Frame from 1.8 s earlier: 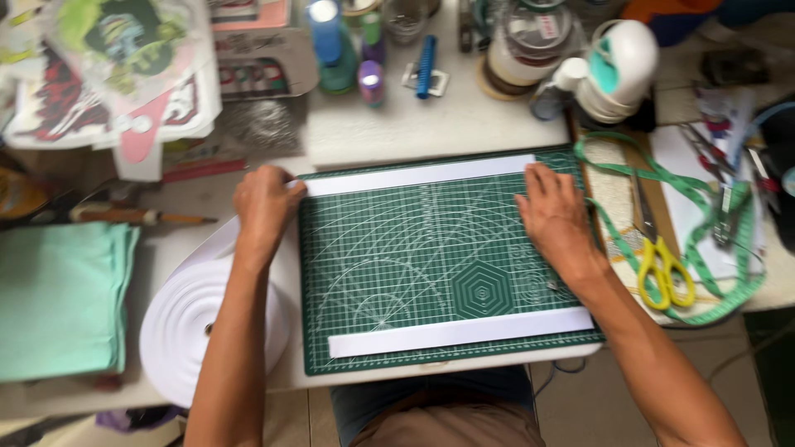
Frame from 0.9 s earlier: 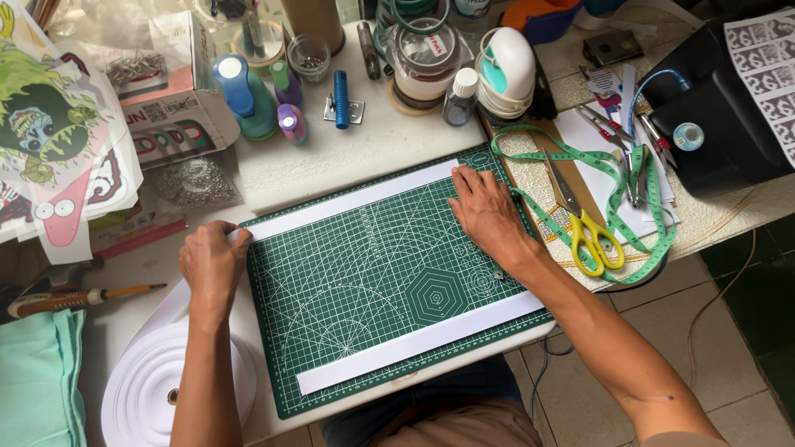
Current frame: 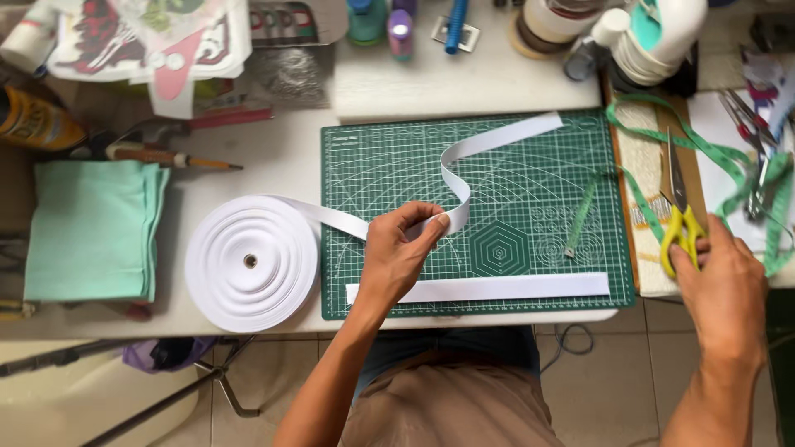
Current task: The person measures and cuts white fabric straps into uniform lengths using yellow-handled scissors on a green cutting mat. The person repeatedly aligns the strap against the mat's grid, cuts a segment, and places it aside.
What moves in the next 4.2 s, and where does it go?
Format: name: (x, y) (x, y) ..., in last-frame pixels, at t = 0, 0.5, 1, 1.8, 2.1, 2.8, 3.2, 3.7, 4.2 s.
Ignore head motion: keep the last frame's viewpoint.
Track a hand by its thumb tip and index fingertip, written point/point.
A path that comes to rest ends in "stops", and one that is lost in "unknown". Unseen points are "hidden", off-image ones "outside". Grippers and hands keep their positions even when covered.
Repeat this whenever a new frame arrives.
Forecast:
yellow-handled scissors: (681, 220) (600, 286) (464, 293) (453, 285) (453, 284) (455, 286) (456, 286) (681, 221) (682, 217)
left hand: (443, 218)/(446, 219) (412, 195)/(418, 193) (403, 207)/(409, 201) (409, 220)/(405, 208) (408, 220)/(405, 210) (405, 221)/(403, 210) (405, 219)/(401, 208) (280, 131)/(270, 122) (412, 204)/(386, 210)
right hand: (676, 252)/(704, 226) (584, 309)/(582, 272) (468, 329)/(445, 300) (444, 320)/(436, 290) (442, 317)/(437, 293) (443, 321)/(438, 298) (445, 320)/(442, 302) (665, 240)/(698, 242) (674, 238)/(697, 227)

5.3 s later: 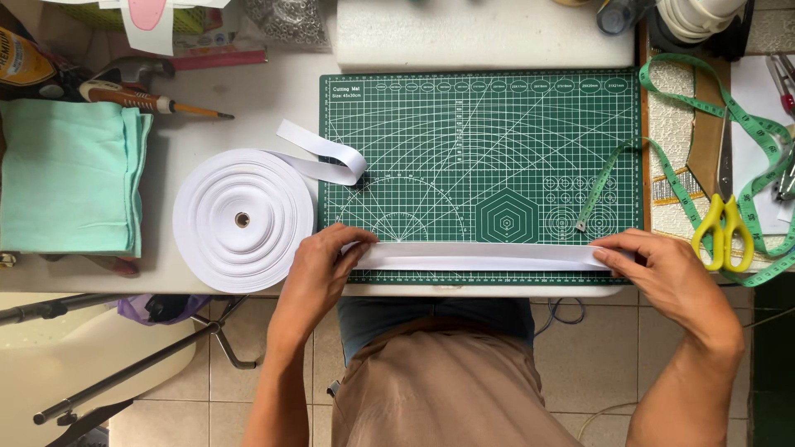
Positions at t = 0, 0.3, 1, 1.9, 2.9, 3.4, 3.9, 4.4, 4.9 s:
roll of white strap: (242, 220) (242, 220) (242, 220) (242, 220) (244, 221) (247, 203) stops
left hand: (368, 243)/(372, 234) (371, 254)/(368, 245) (365, 271)/(365, 241) (372, 166)/(353, 159) (351, 169)/(333, 171) (359, 121)/(352, 122) (348, 98)/(339, 91) (349, 94)/(338, 91) (342, 94)/(334, 89)
right hand: (600, 253)/(595, 244) (600, 257)/(605, 247) (601, 271)/(609, 239) (551, 213)/(549, 183) (459, 185)/(449, 173) (571, 113)/(566, 110) (572, 107)/(592, 76) (555, 128)/(573, 96) (554, 127)/(570, 94)

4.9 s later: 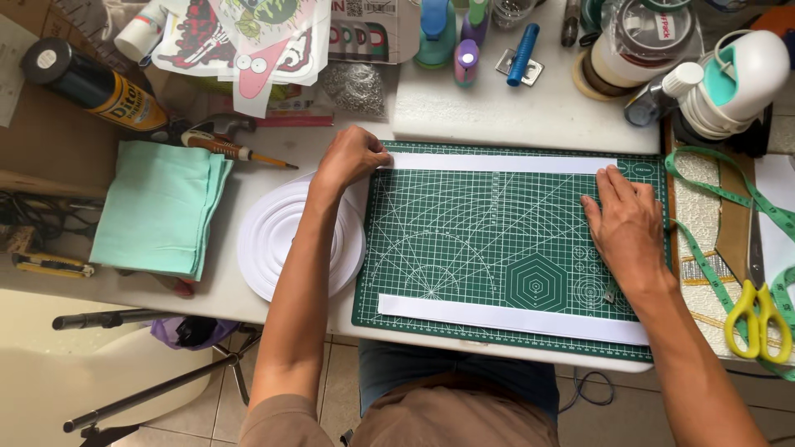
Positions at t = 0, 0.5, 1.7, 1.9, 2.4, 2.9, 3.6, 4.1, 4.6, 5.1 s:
roll of white strap: (299, 241) (299, 241) (299, 241) (299, 241) (299, 241) (299, 241) (299, 241) (299, 241) (299, 241) (318, 242)
left hand: (390, 157)/(383, 152) (380, 150)/(373, 151) (378, 150)/(369, 150) (380, 151)/(369, 147) (378, 154)/(365, 150) (381, 147)/(368, 151) (378, 150)/(370, 146) (377, 161)/(372, 162) (399, 212)/(395, 208) (473, 252)/(472, 248)
right hand: (583, 202)/(599, 175) (585, 201)/(600, 172) (583, 202)/(601, 174) (583, 201)/(599, 174) (582, 202)/(598, 176) (583, 202)/(600, 174) (584, 200)/(600, 172) (578, 204)/(596, 176) (615, 244)/(630, 219) (743, 338)/(786, 312)

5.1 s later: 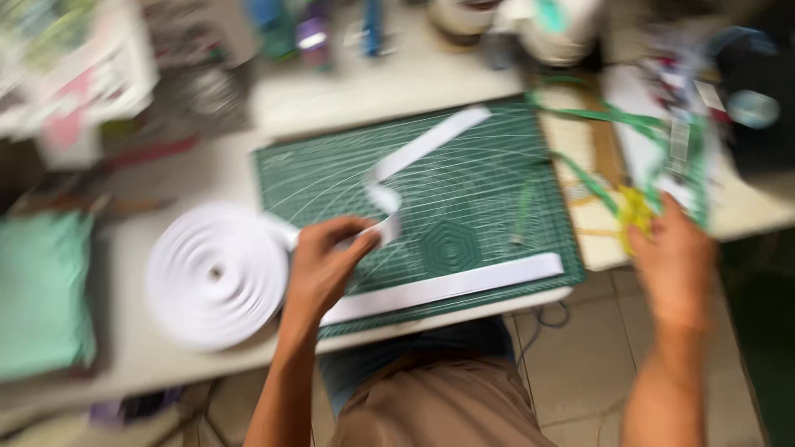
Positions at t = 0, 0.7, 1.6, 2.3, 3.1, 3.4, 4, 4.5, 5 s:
yellow-handled scissors: (631, 204) (486, 311) (404, 290) (404, 287) (403, 287) (406, 286) (604, 195) (596, 167) (619, 196)
roll of white strap: (216, 273) (207, 273) (199, 276) (199, 276) (199, 276) (199, 276) (210, 278) stops
left hand: (376, 235)/(376, 230) (336, 221)/(343, 212) (342, 231)/(341, 217) (344, 231)/(340, 228) (342, 231)/(338, 229) (341, 231)/(337, 229) (216, 190)/(206, 180) (337, 242)/(325, 219) (322, 237)/(328, 221)
right hand: (636, 233)/(661, 200) (500, 351)/(463, 318) (401, 332)/(391, 295) (396, 322)/(391, 293) (399, 322)/(395, 296) (402, 321)/(398, 299) (598, 219)/(624, 196) (594, 190)/(599, 172) (455, 152)/(445, 133)

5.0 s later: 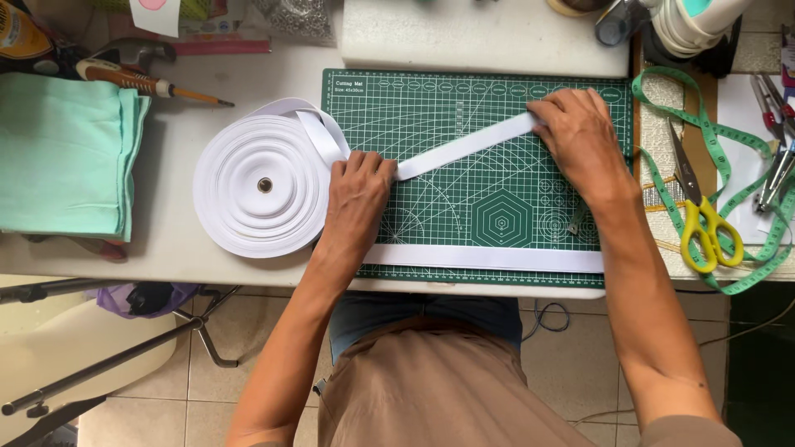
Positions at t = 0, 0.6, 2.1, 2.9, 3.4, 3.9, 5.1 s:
cut white strap strip: (451, 150) (483, 248) (478, 257) (476, 256) (476, 257) (477, 248) (470, 254)
left hand: (377, 177)/(387, 163) (389, 242)/(388, 229) (368, 265)/(369, 239) (370, 264)/(372, 238) (369, 262)/(370, 244) (370, 261)/(372, 247) (359, 262)/(359, 249)
right hand: (534, 125)/(529, 102) (596, 259)/(587, 249) (574, 278)/(580, 252) (574, 277)/(578, 251) (573, 285)/(578, 265) (583, 281)/(581, 257) (589, 282)/(583, 264)

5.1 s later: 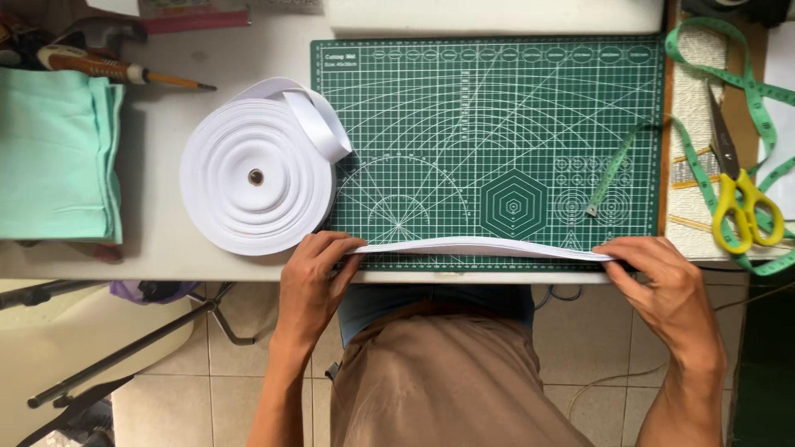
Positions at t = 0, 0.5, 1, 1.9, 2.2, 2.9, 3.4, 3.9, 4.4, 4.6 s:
roll of white strap: (256, 178) (256, 178) (256, 178) (254, 176) (247, 175) (255, 177) (255, 178) (260, 180) (251, 177) (239, 174)
left hand: (361, 254)/(360, 240) (358, 247)/(346, 217) (366, 224)/(350, 199) (294, 50)/(302, 49) (310, 56)/(313, 66) (319, 89)/(316, 77) (314, 87)/(298, 79) (322, 104)/(305, 91) (321, 124)/(317, 96) (324, 153)/(318, 125)
right hand: (609, 264)/(603, 245) (606, 254)/(616, 229) (618, 224)/(630, 203) (348, 154)/(341, 109) (447, 108)/(427, 83) (481, 71)/(471, 64) (477, 101)/(466, 85) (482, 95)/(482, 61) (519, 86)/(515, 84) (556, 100)/(551, 101)

